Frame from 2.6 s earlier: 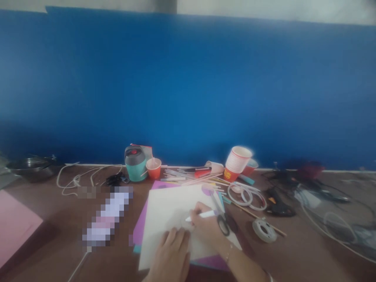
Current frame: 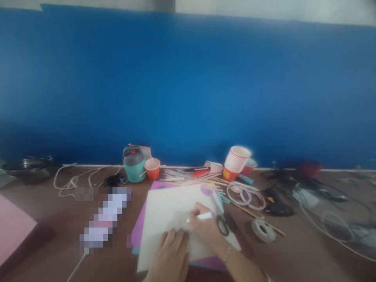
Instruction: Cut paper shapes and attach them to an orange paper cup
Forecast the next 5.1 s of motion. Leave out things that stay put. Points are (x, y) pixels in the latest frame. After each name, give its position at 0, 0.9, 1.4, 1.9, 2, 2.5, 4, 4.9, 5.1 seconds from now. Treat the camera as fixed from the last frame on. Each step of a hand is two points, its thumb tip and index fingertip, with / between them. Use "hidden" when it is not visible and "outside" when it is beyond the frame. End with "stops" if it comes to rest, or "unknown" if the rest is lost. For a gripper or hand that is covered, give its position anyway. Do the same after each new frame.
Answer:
white marker pen: (200, 217) (198, 217) (205, 210) (203, 214) stops

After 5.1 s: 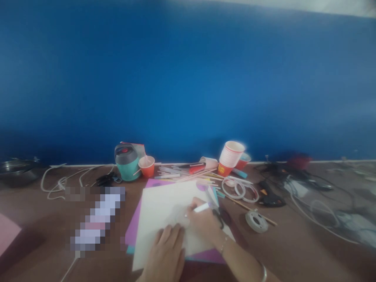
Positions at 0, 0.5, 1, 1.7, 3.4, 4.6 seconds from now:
white marker pen: (197, 209) (199, 208) (196, 210) (196, 210) (199, 208) (206, 207)

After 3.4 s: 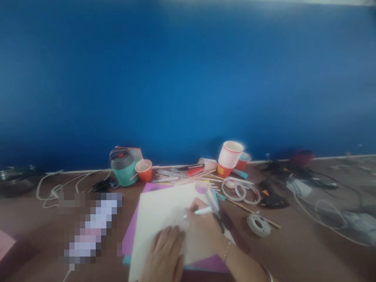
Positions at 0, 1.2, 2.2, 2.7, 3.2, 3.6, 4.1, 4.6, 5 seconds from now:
white marker pen: (199, 212) (205, 211) (205, 220) stops
left hand: (177, 254)/(185, 233) (185, 257)/(186, 237) (185, 255)/(189, 234) (187, 256)/(187, 236) (184, 254)/(188, 235) (185, 255)/(188, 236) (188, 255)/(188, 235) (184, 254)/(188, 236) (184, 255)/(188, 236)
right hand: (188, 210)/(194, 215) (192, 208)/(199, 216) (193, 217)/(199, 221) (192, 216)/(197, 223) (193, 215)/(193, 217) (192, 217)/(199, 225) stops

